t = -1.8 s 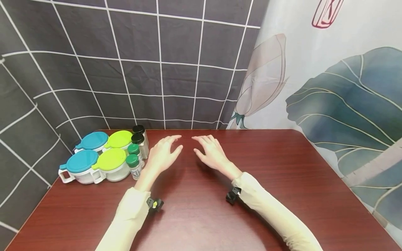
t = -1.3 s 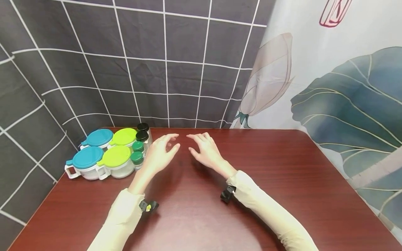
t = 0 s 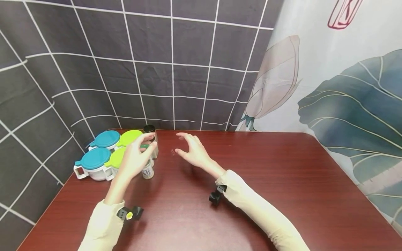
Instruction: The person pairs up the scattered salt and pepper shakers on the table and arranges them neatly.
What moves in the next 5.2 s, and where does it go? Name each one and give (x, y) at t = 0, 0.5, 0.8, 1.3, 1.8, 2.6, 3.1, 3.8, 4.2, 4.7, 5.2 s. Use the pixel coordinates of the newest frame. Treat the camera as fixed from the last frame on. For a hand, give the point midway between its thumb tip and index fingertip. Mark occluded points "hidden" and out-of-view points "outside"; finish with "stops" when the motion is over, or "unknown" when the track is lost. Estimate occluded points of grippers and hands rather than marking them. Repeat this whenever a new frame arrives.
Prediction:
left hand: (156, 138) (149, 139) (146, 139) (143, 140) (137, 140) (128, 141) (121, 142) (116, 148) (115, 151) (116, 154) (117, 159)
right hand: (178, 143) (172, 142) (170, 142) (167, 142) (163, 142) (157, 144) (152, 146) (151, 149) (147, 153) (145, 156) (144, 159)

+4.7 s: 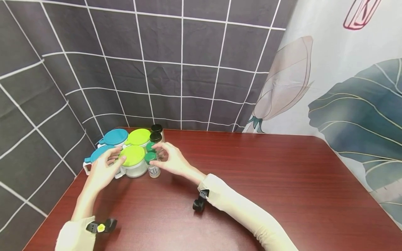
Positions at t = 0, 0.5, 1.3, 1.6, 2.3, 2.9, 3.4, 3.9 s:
left hand: (125, 152) (125, 158) (121, 163) (121, 168) (119, 171) (119, 174) (117, 172) (115, 172)

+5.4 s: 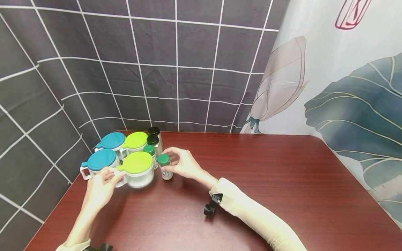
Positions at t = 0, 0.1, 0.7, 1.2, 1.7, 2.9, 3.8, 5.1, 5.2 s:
white seasoning pot with lime-green lid: (138, 169) (139, 169) (147, 169) (152, 170) (158, 169) (178, 165) (188, 159) (197, 149) (198, 149)
small shaker with green cap: (165, 167) (167, 167) (172, 166) (177, 166) (183, 164) (202, 161) (209, 157) (217, 150) (217, 149)
left hand: (122, 174) (123, 174) (131, 174) (136, 173) (144, 172) (165, 168) (176, 162) (188, 152) (188, 151)
right hand: (163, 162) (165, 162) (170, 161) (176, 160) (182, 160) (202, 156) (209, 151) (219, 145) (219, 145)

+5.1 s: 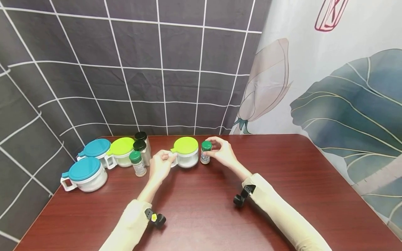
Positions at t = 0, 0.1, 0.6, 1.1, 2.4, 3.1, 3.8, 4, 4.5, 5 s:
white seasoning pot with lime-green lid: (186, 152) (187, 152) (186, 149) (186, 147) (187, 143) stops
small shaker with green cap: (206, 153) (206, 152) (205, 150) (204, 147) (204, 143) stops
left hand: (176, 155) (176, 155) (177, 153) (177, 151) (179, 146) (180, 145) stops
right hand: (207, 147) (207, 147) (206, 144) (206, 142) (205, 137) stops

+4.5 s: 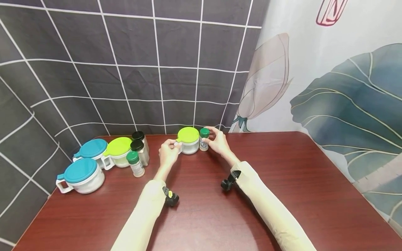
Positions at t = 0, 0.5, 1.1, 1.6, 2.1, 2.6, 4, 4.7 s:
left hand: (180, 143) (180, 143) (177, 143) (176, 141) (176, 141) (178, 140) (156, 142) (143, 144)
right hand: (206, 134) (206, 134) (207, 133) (209, 134) (207, 134) (204, 135) (184, 142) (174, 146)

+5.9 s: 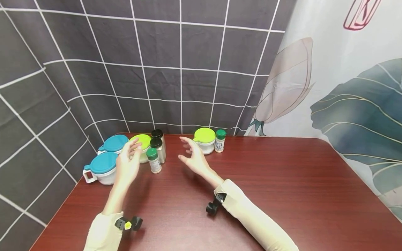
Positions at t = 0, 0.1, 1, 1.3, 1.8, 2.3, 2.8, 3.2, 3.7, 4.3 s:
left hand: (140, 143) (139, 143) (127, 144) (120, 146) (110, 149) (98, 151) (89, 157) (88, 161) (89, 164) (93, 167)
right hand: (182, 147) (181, 147) (173, 145) (171, 145) (169, 145) (166, 145) (164, 146) stops

